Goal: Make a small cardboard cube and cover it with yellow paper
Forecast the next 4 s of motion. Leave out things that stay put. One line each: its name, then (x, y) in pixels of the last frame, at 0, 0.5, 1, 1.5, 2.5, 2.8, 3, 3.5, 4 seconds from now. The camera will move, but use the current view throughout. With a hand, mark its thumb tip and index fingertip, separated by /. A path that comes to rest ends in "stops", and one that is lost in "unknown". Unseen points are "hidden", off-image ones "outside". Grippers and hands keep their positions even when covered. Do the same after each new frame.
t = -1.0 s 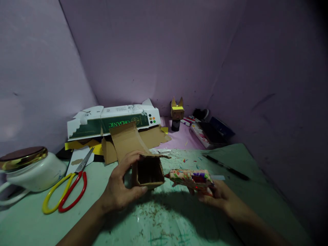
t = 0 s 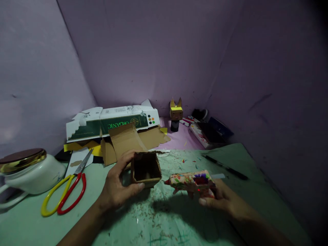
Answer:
small brown cardboard box: (146, 169) (154, 176) (156, 178) (147, 166) (148, 166) stops
colorful patterned hot glue gun: (194, 183) (197, 155) (194, 159) (198, 167) (194, 179) (194, 179) (194, 179) (193, 182) (192, 184)
left hand: (143, 183)/(139, 155) (148, 189)/(144, 159) (151, 192)/(144, 164) (148, 177)/(134, 155) (147, 179)/(135, 158) (147, 179)/(134, 159) (147, 179)/(135, 160) (148, 181)/(138, 164) (148, 181)/(139, 158)
right hand: (198, 204)/(193, 198) (196, 163)/(195, 159) (195, 168)/(195, 166) (199, 181)/(190, 169) (198, 196)/(189, 190) (197, 196)/(188, 191) (197, 197)/(188, 189) (195, 197)/(185, 187) (193, 199)/(182, 186)

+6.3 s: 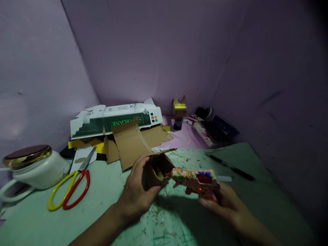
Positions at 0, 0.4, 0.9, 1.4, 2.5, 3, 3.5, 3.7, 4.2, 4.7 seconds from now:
colorful patterned hot glue gun: (197, 180) (195, 187) (207, 155) (214, 154) (174, 163) (173, 161) (173, 163) (174, 163) (177, 165) (179, 168)
left hand: (154, 183)/(151, 158) (152, 181)/(150, 159) (158, 181)/(145, 156) (158, 181)/(145, 151) stops
right hand: (197, 199)/(189, 193) (199, 204)/(188, 196) (203, 165)/(202, 167) (213, 168)/(203, 159) (178, 174)/(165, 156) (178, 169)/(168, 160) (178, 171)/(169, 160) (179, 172)/(168, 160) (181, 173)/(171, 164) (183, 178)/(175, 168)

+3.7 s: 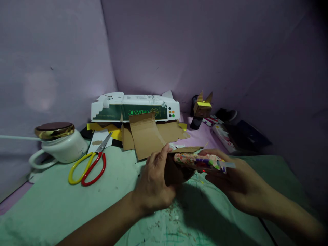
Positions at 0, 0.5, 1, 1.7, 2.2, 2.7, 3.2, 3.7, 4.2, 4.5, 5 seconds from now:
colorful patterned hot glue gun: (200, 163) (204, 166) (204, 169) (198, 163) (205, 168) (205, 170) (207, 173) (210, 177) (214, 181) (215, 184) (219, 183)
right hand: (205, 173)/(193, 159) (210, 175)/(198, 163) (210, 180)/(201, 169) (204, 173)/(191, 156) (212, 179)/(201, 165) (212, 182)/(200, 169) (213, 184)/(205, 174) unknown

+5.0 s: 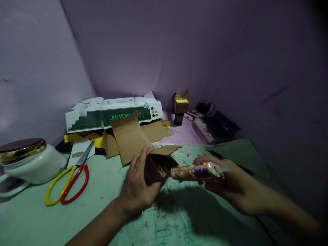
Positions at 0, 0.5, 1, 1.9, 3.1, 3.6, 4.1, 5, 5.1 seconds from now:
small brown cardboard box: (159, 165) (160, 165) (158, 162) (164, 167) (160, 182) (163, 182) (167, 179) (170, 177) (171, 177)
colorful patterned hot glue gun: (198, 173) (197, 176) (201, 177) (191, 154) stops
left hand: (159, 176)/(150, 145) (158, 177)/(148, 146) (158, 176)/(142, 143) (159, 179)/(153, 149) (161, 141)/(167, 147) (160, 140)/(163, 148) (160, 145)/(161, 148) (164, 197)/(166, 167) (166, 196)/(169, 167)
right hand: (205, 185)/(194, 176) (204, 188)/(194, 177) (207, 188)/(198, 177) (198, 155)/(193, 151) (173, 204)/(160, 161) (169, 200)/(160, 155) (169, 196)/(160, 157) (171, 196)/(166, 161) (171, 198)/(166, 162)

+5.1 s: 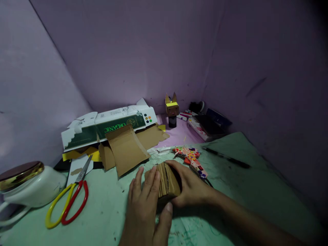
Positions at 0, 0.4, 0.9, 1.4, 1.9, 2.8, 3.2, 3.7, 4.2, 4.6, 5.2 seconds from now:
small brown cardboard box: (166, 182) (174, 180) (170, 183) (168, 184) (166, 187) (170, 182) (170, 186) (166, 186) (165, 190) stops
left hand: (163, 203)/(161, 173) (172, 199)/(178, 177) (165, 205)/(167, 178) (174, 204)/(162, 168) (150, 197)/(160, 169) (170, 182)/(156, 160) (167, 182)/(162, 172) (159, 186)/(160, 169) (151, 195)/(164, 183) (142, 200)/(162, 190) (145, 200)/(164, 188)
right hand: (169, 205)/(160, 168) (182, 211)/(176, 155) (179, 193)/(173, 194) (180, 194)/(171, 196) (178, 198)/(169, 199) (180, 204)/(170, 195) (181, 205)/(173, 160) (167, 211)/(165, 164) (164, 218)/(170, 188) (166, 220)/(169, 194) (165, 219)/(169, 193)

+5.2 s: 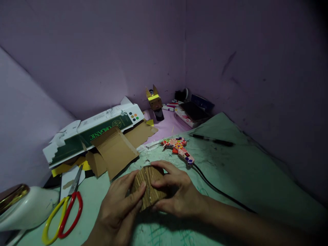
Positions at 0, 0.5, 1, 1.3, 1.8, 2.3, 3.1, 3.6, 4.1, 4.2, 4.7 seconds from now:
small brown cardboard box: (148, 187) (149, 187) (153, 184) (162, 179) (154, 179) (155, 179) (152, 183) (147, 186) (148, 186) (151, 181) (152, 181)
left hand: (133, 200)/(147, 185) (134, 201)/(147, 185) (140, 193)/(150, 178) (157, 182)/(167, 174) (142, 173)/(152, 162) (149, 170)/(152, 172) (155, 166)/(155, 167) (139, 206)/(136, 166) (132, 205)/(137, 188) (138, 212)/(143, 200) (150, 204)/(154, 202)
right hand: (150, 214)/(153, 189) (151, 214)/(153, 189) (155, 206)/(158, 183) (166, 191)/(164, 163) (162, 199)/(153, 197) (162, 199)/(152, 194) (167, 197)/(151, 194) (156, 195)/(149, 194) (166, 195)/(154, 193) (165, 196)/(153, 193) (170, 190)/(160, 193)

